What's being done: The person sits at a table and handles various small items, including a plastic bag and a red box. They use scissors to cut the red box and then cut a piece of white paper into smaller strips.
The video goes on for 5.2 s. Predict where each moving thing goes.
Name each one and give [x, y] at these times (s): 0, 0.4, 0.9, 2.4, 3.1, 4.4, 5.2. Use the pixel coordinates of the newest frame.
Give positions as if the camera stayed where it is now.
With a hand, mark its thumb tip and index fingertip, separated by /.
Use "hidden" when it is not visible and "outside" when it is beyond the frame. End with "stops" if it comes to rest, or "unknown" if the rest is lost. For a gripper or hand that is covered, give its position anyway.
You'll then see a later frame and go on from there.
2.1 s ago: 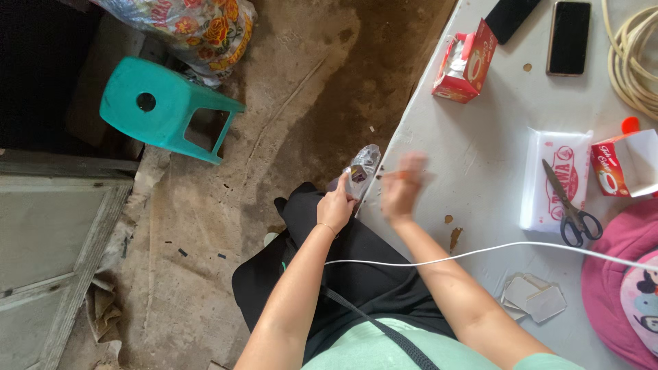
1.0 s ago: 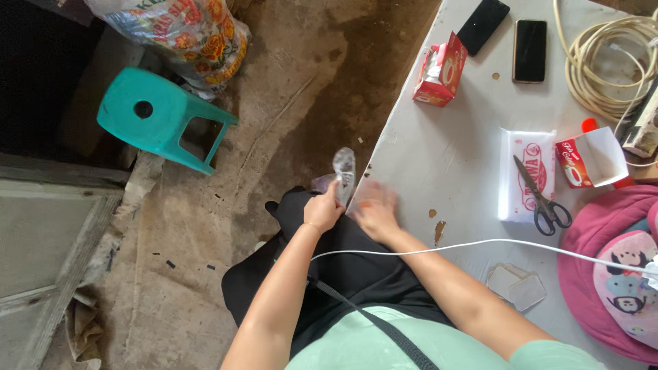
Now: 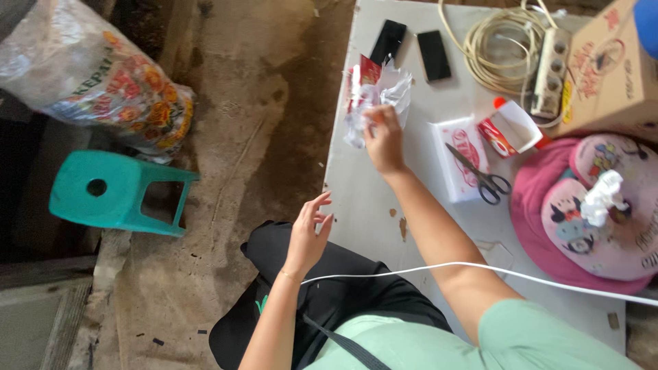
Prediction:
clear plastic bag with scraps: [376, 105] [390, 117] stops
empty red tea box with white inside: [509, 129] [509, 129] [509, 129] [362, 126] [306, 146] [152, 293] [174, 315]
black-handled scissors: [480, 177] [480, 177] [480, 177] [405, 150] [316, 131] [276, 283] outside
left hand: [332, 218]/[330, 192] [323, 223]/[313, 196] [335, 198]/[331, 171] [318, 217]/[298, 189] [211, 283]/[204, 269] [100, 343]/[144, 263] [179, 356]/[148, 269]
right hand: [365, 125]/[366, 110] [468, 138]/[434, 119] [365, 165]/[314, 164] [387, 157]/[399, 141] [308, 142]/[315, 129] [310, 271]/[292, 242] [319, 362]/[304, 314]

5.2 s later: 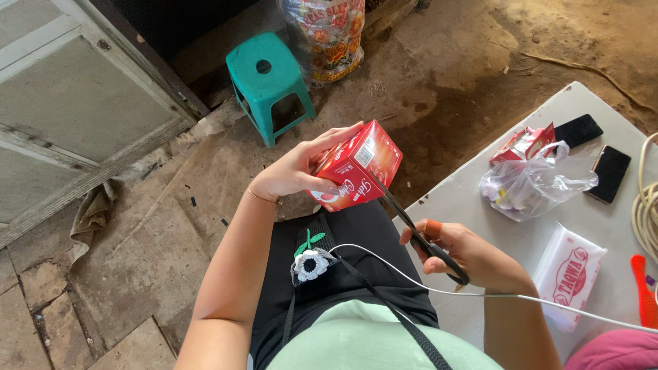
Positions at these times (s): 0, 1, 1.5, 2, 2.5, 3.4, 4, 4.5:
empty red tea box with white inside: [357, 166] [361, 167] [346, 167] [377, 209] [373, 213] [381, 239] [374, 238] [376, 236]
black-handled scissors: [416, 234] [418, 228] [452, 223] [435, 263] stops
left hand: [335, 192]/[362, 128] [346, 194]/[368, 128] [299, 150]/[353, 149] [329, 173]/[381, 181] [363, 226]/[355, 162] [363, 207]/[376, 173] [355, 210]/[373, 185] [348, 209]/[367, 187]
right hand: [421, 272]/[405, 244] [422, 267]/[410, 240] [446, 241]/[461, 224] [469, 192]/[469, 174] [386, 170]/[391, 168] [379, 195]/[378, 189] [375, 204]/[386, 207] [389, 209]/[392, 209]

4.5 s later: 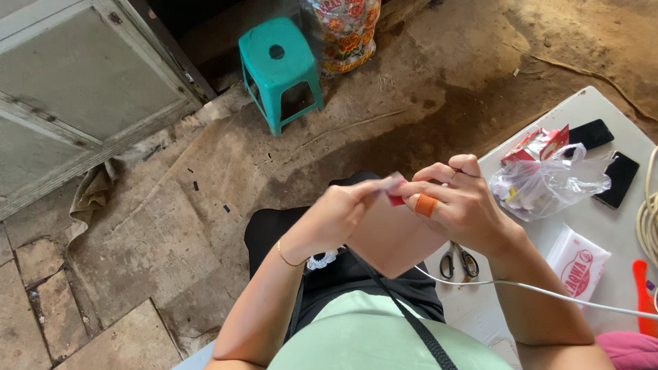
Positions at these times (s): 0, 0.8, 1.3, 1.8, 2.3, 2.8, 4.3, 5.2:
empty red tea box with white inside: [394, 231] [389, 230] [390, 224] [386, 223] [400, 159] [418, 155] [453, 185] [454, 167]
left hand: [366, 203]/[385, 182] [379, 205]/[389, 173] [375, 204]/[387, 180] [369, 199]/[379, 177] [361, 173]/[366, 152] [393, 204]/[391, 160] [378, 206]/[390, 186] [383, 212]/[392, 171]
right hand: [410, 204]/[414, 205] [391, 193]/[398, 183] [394, 191]/[394, 188] [394, 201]/[399, 190] [372, 210]/[376, 196] [407, 198]/[398, 183] [400, 219]/[403, 211] [402, 212]/[403, 200]

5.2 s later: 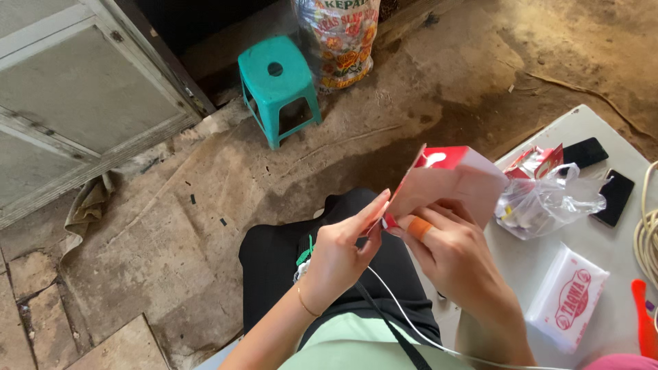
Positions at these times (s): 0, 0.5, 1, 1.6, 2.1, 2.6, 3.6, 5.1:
empty red tea box with white inside: [448, 188] [407, 167] [370, 177] [362, 178] [354, 170] [364, 185] [429, 162] [363, 178]
left hand: [379, 230]/[388, 191] [372, 221]/[365, 184] [352, 208]/[358, 190] [363, 211]/[363, 195] [354, 204]/[353, 188] [361, 215]/[361, 202] [391, 215]/[363, 157] [414, 209]/[415, 206]
right hand: [398, 232]/[399, 220] [401, 238]/[382, 217] [380, 235]/[374, 219] [373, 227]/[368, 224] [399, 210]/[405, 211] [457, 175]/[469, 155] [408, 223]/[495, 146] [432, 199]/[417, 193]

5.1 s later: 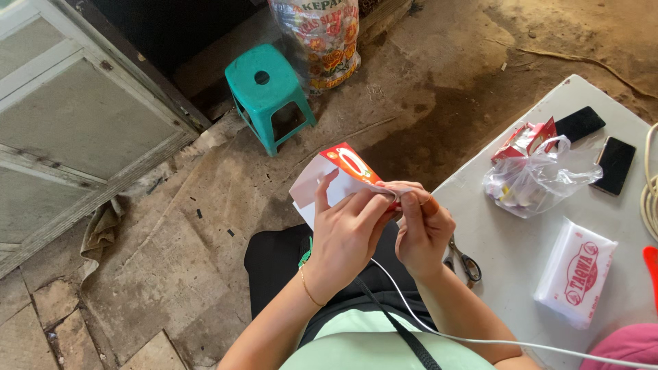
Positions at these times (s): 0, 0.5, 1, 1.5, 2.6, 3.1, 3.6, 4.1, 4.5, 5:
empty red tea box with white inside: [337, 183] [331, 176] [337, 171] [344, 160] [343, 176] [329, 182] [338, 186] [334, 177] [343, 177] [347, 172]
left hand: [389, 208]/[389, 205] [381, 205]/[371, 196] [381, 198]/[374, 199] [388, 205]/[399, 186] [372, 209]/[380, 176] [363, 184]/[363, 183] [374, 190]/[372, 180] [361, 187]/[366, 184] [367, 192]/[372, 187] [354, 183]/[371, 175]
right hand: [410, 195]/[394, 191] [387, 195]/[381, 184] [385, 188]/[382, 182] [410, 176]/[413, 171] [382, 200]/[388, 167] [381, 203]/[381, 171] [393, 185]/[393, 161] [399, 183]/[406, 151] [391, 182]/[388, 160] [399, 175]/[402, 165]

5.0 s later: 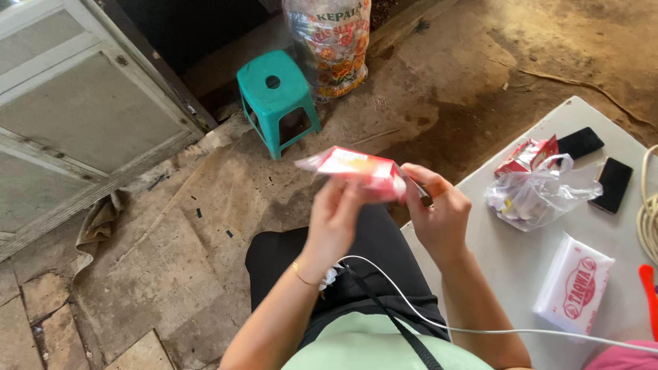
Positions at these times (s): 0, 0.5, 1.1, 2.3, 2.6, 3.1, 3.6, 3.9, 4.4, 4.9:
empty red tea box with white inside: [358, 173] [391, 213] [408, 159] [502, 181] [511, 181] [528, 187] [533, 200] stops
black-handled scissors: [471, 264] [471, 264] [471, 264] [553, 213] [546, 200] [527, 199] [522, 214] [535, 208] [533, 217] [557, 214]
left hand: [365, 184]/[381, 177] [378, 179]/[371, 129] [349, 169]/[356, 165] [431, 201]/[437, 193] [432, 207]/[437, 200] [432, 219]/[432, 221] [436, 222]/[439, 218] [443, 219]/[448, 212] [449, 217]/[452, 210] [461, 218]/[466, 208]
right hand: [408, 179]/[411, 169] [412, 188]/[407, 183] [458, 263]/[470, 241] [477, 293]/[446, 253] [489, 297]/[450, 256] [475, 305]/[457, 251] [479, 308]/[457, 282] [485, 303]/[467, 289] [477, 307]/[477, 297] [473, 297]/[472, 274]

